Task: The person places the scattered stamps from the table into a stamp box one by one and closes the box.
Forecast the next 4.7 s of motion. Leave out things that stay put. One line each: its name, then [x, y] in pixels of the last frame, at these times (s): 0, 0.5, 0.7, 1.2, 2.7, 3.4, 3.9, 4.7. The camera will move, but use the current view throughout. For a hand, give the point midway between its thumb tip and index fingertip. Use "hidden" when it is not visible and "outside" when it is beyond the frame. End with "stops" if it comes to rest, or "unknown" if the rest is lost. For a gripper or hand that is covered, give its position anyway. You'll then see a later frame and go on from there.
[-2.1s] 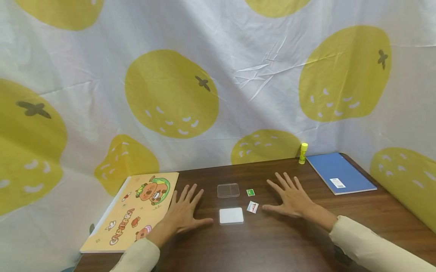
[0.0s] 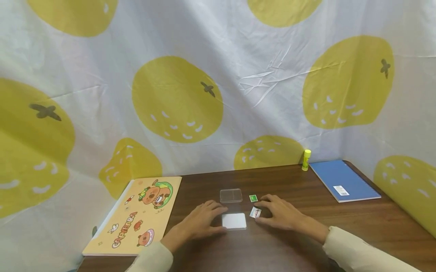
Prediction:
white stamp with red picture: [255, 212] [255, 214] [255, 213] [254, 214] [254, 214] [244, 215] [237, 217] [230, 219]
right hand: [255, 207] [255, 206] [255, 207] [253, 206] [253, 207] [244, 207] [239, 210] [234, 211]

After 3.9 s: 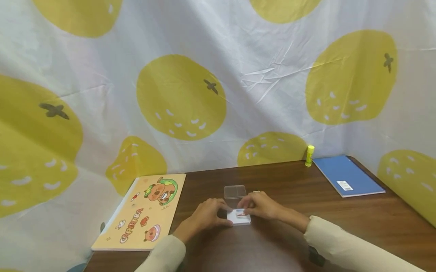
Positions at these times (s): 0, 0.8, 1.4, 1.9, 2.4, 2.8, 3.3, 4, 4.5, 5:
right hand: [243, 205] [238, 207] [238, 210] [236, 210] [235, 210] [235, 210] [236, 208] [247, 200] [257, 190] [257, 188]

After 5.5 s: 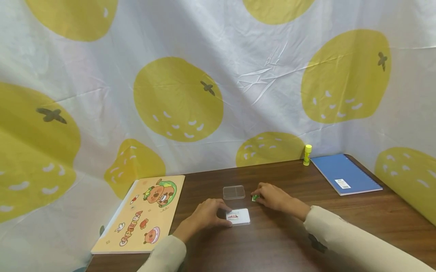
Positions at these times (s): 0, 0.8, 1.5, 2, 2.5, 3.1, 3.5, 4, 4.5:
small green stamp: [255, 198] [257, 201] [256, 201] [256, 204] [253, 207] [247, 212] [245, 214] stops
right hand: [254, 194] [256, 198] [256, 195] [255, 196] [252, 200] [247, 204] [245, 207] stops

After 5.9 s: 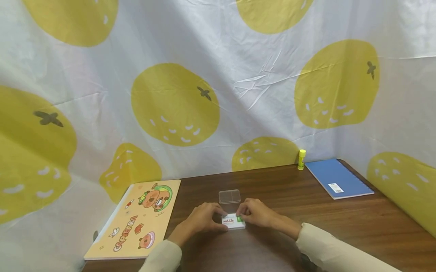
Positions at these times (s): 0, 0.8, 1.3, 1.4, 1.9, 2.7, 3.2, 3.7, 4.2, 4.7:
clear plastic box lid: [230, 196] [230, 196] [230, 196] [230, 196] [230, 196] [229, 197] [230, 201] [231, 203] [231, 209] [232, 217]
left hand: [229, 217] [229, 213] [223, 203] [222, 202] [221, 198] [224, 195] [225, 199] [226, 202] [226, 207] [227, 215]
right hand: [241, 212] [241, 211] [242, 202] [243, 201] [244, 194] [237, 193] [238, 196] [240, 198] [240, 204] [241, 212]

